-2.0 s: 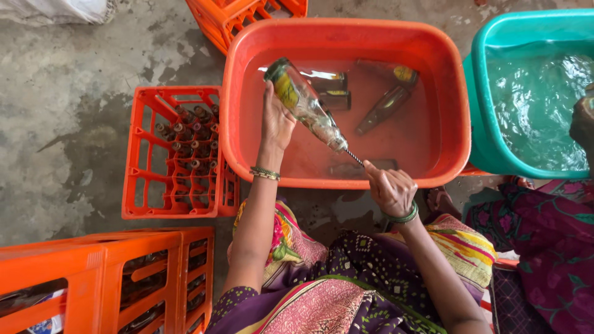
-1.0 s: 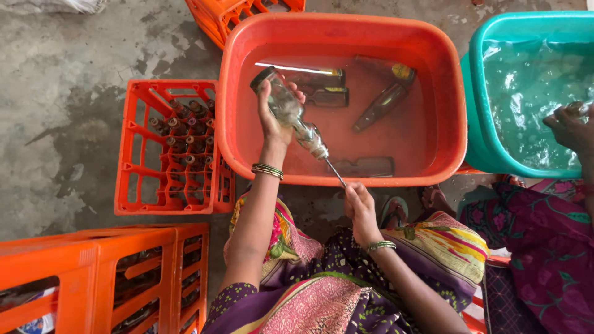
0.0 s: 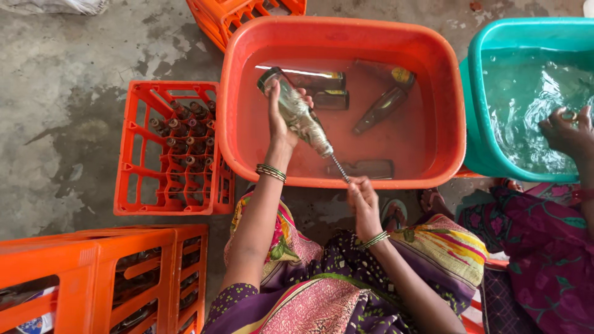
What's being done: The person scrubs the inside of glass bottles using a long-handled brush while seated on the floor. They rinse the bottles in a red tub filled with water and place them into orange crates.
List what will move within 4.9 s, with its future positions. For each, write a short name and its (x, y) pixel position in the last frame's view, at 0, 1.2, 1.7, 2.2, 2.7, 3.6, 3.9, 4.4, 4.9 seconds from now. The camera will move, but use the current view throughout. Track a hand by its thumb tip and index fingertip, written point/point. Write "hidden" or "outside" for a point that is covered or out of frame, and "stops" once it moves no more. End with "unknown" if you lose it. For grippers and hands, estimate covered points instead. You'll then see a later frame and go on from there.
glass bottle with yellow label: (294, 110) (277, 107) (295, 115) (277, 107) (260, 103) (267, 108) (264, 103) (253, 105) (277, 108)
long-handled wire bottle brush: (329, 153) (313, 142) (325, 147) (318, 151) (317, 143) (303, 156) (315, 147) (328, 159) (359, 169)
left hand: (272, 85)/(294, 90) (246, 80)/(279, 87) (264, 90)/(284, 90) (246, 81)/(278, 87) (220, 85)/(254, 85) (227, 81)/(260, 85) (231, 81)/(257, 82) (220, 88)/(239, 85) (240, 88)/(261, 87)
right hand: (353, 178)/(349, 177) (334, 162)/(337, 158) (343, 166)/(345, 163) (348, 187)/(347, 179) (349, 172)/(349, 169) (338, 196)/(341, 191) (343, 179)/(345, 182) (359, 186)/(358, 186) (402, 200)/(404, 196)

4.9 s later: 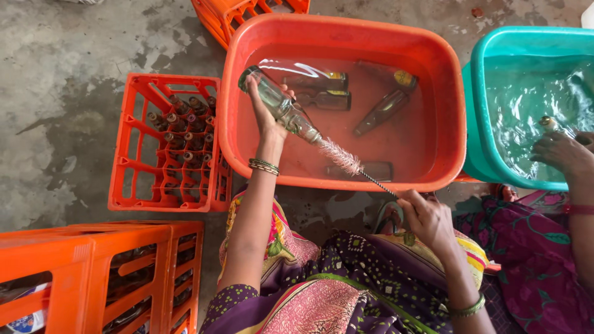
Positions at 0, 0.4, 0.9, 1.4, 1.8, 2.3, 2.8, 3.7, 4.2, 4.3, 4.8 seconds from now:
glass bottle with yellow label: (280, 105) (269, 96) (257, 91) (321, 115) (331, 141) (331, 144) (331, 146) (337, 146) (365, 115) (352, 119) (343, 110)
long-handled wire bottle brush: (359, 171) (332, 171) (400, 139) hidden hidden hidden hidden hidden hidden hidden hidden
left hand: (245, 81)/(266, 82) (231, 79)/(264, 73) (220, 73)/(243, 72) (315, 98)/(305, 92) (317, 146)/(312, 121) (309, 149)/(306, 129) (311, 151)/(305, 130) (307, 152)/(307, 135) (338, 129)/(335, 107) (325, 110)/(322, 103) (300, 99)/(308, 99)
right hand: (400, 204)/(402, 200) (373, 203)/(369, 200) (434, 178)/(438, 174) (336, 150)/(339, 131) (356, 155)/(359, 142) (358, 151)/(358, 136) (362, 152)/(362, 148) (363, 149)/(363, 140) (402, 113)/(406, 102) (399, 117)/(400, 110) (380, 124)/(384, 120)

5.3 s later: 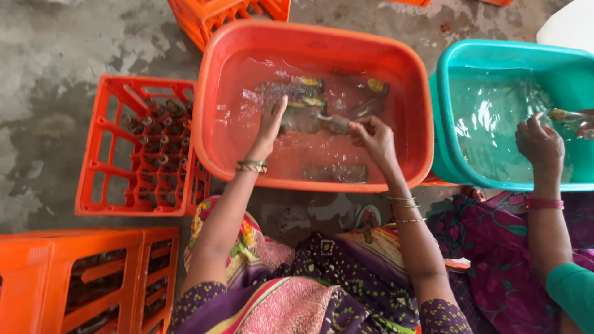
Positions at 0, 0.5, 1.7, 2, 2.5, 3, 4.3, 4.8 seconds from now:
glass bottle with yellow label: (317, 121) (314, 117) (310, 112) (310, 111) (311, 111) (317, 110) (298, 113) (304, 115)
left hand: (285, 99)/(286, 97) (284, 95)/(289, 103) (298, 91)/(286, 95) (299, 92)/(286, 85) (304, 92)/(286, 83) (305, 98)/(296, 85) (277, 90)/(298, 94) (287, 95)/(300, 98)
right hand: (352, 127)/(354, 126) (348, 134)/(353, 118) (339, 143)/(337, 140) (340, 143)/(338, 138) (339, 144)/(336, 140) (333, 155)/(326, 144) (314, 131)/(315, 111) (319, 128)/(320, 114)

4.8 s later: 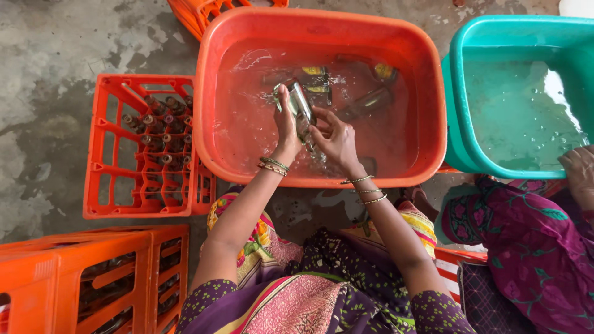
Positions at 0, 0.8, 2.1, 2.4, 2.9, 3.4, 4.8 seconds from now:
glass bottle with yellow label: (299, 110) (303, 125) (275, 113) (274, 110) (255, 105) (251, 104) (255, 93)
long-handled wire bottle brush: hidden hidden hidden hidden (336, 123) (327, 139) (315, 138)
left hand: (280, 90)/(295, 92) (276, 93)/(297, 99) (243, 84)/(266, 88) (245, 84)/(248, 93) (215, 92)/(227, 89) (220, 82)/(222, 78) (213, 77)/(232, 69)
right hand: (315, 124)/(315, 109) (338, 108)/(330, 99) (361, 119)/(358, 103) (395, 73)/(387, 63) (357, 137)/(356, 130) (350, 151)/(344, 146) (329, 148)/(326, 146)

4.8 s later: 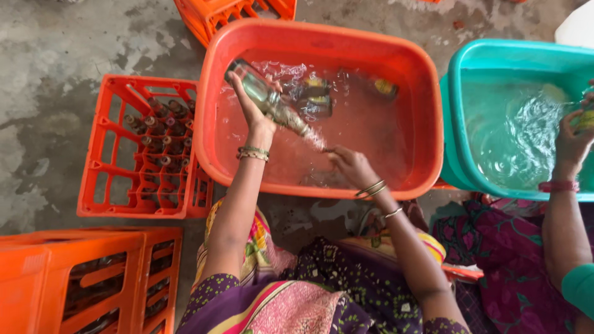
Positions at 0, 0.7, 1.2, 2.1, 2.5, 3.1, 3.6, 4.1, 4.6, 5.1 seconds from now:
glass bottle with yellow label: (266, 97) (246, 94) (248, 93) (237, 86) (249, 89) (252, 79) (273, 91) (274, 92) (282, 78) (250, 82)
long-handled wire bottle brush: (320, 145) (315, 144) (302, 146) (302, 154) (315, 157) (314, 159) (312, 140) (314, 143) (332, 135) (323, 148)
left hand: (229, 78)/(246, 73) (197, 72)/(239, 72) (208, 67)/(241, 73) (191, 69)/(231, 65) (212, 75)/(237, 69) (225, 63)/(257, 59) (250, 75)/(262, 73) (245, 73)/(269, 76) (256, 71)/(277, 65) (224, 65)/(253, 64)
right hand: (333, 155)/(330, 153) (350, 167)/(351, 174) (328, 170)/(325, 180) (323, 180)/(324, 185) (344, 177)/(346, 174) (340, 181)/(335, 197) (336, 165)/(336, 181) (335, 170)/(341, 181) (358, 159)/(366, 166) (348, 170)/(346, 178)

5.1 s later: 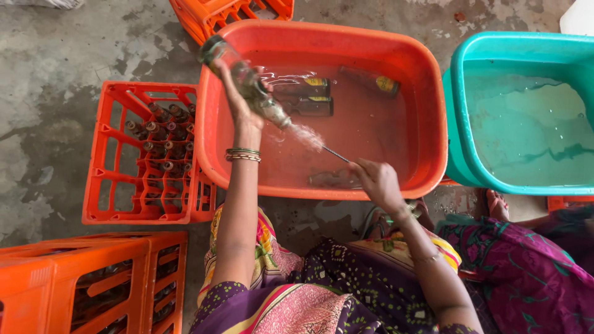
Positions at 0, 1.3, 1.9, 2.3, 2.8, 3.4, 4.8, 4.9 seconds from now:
glass bottle with yellow label: (245, 82) (255, 90) (256, 97) (248, 100) (248, 98) (248, 100) (257, 102) (261, 104)
long-handled wire bottle brush: (322, 146) (311, 137) (309, 155) (311, 148) (318, 150) (328, 149) (311, 151) (308, 156)
left hand: (217, 65)/(247, 63) (225, 76)/(265, 78) (227, 82)/(251, 65) (217, 75)/(231, 76) (219, 72)/(233, 74) (215, 76)/(229, 77) (221, 80)/(246, 78) (226, 78)/(249, 79)
right hand: (348, 167)/(347, 175) (332, 154)/(338, 166) (331, 174)/(327, 191) (339, 165)/(340, 173) (343, 166)/(346, 177) (356, 166)/(361, 173) (336, 173)/(332, 179) (330, 169)/(330, 181)

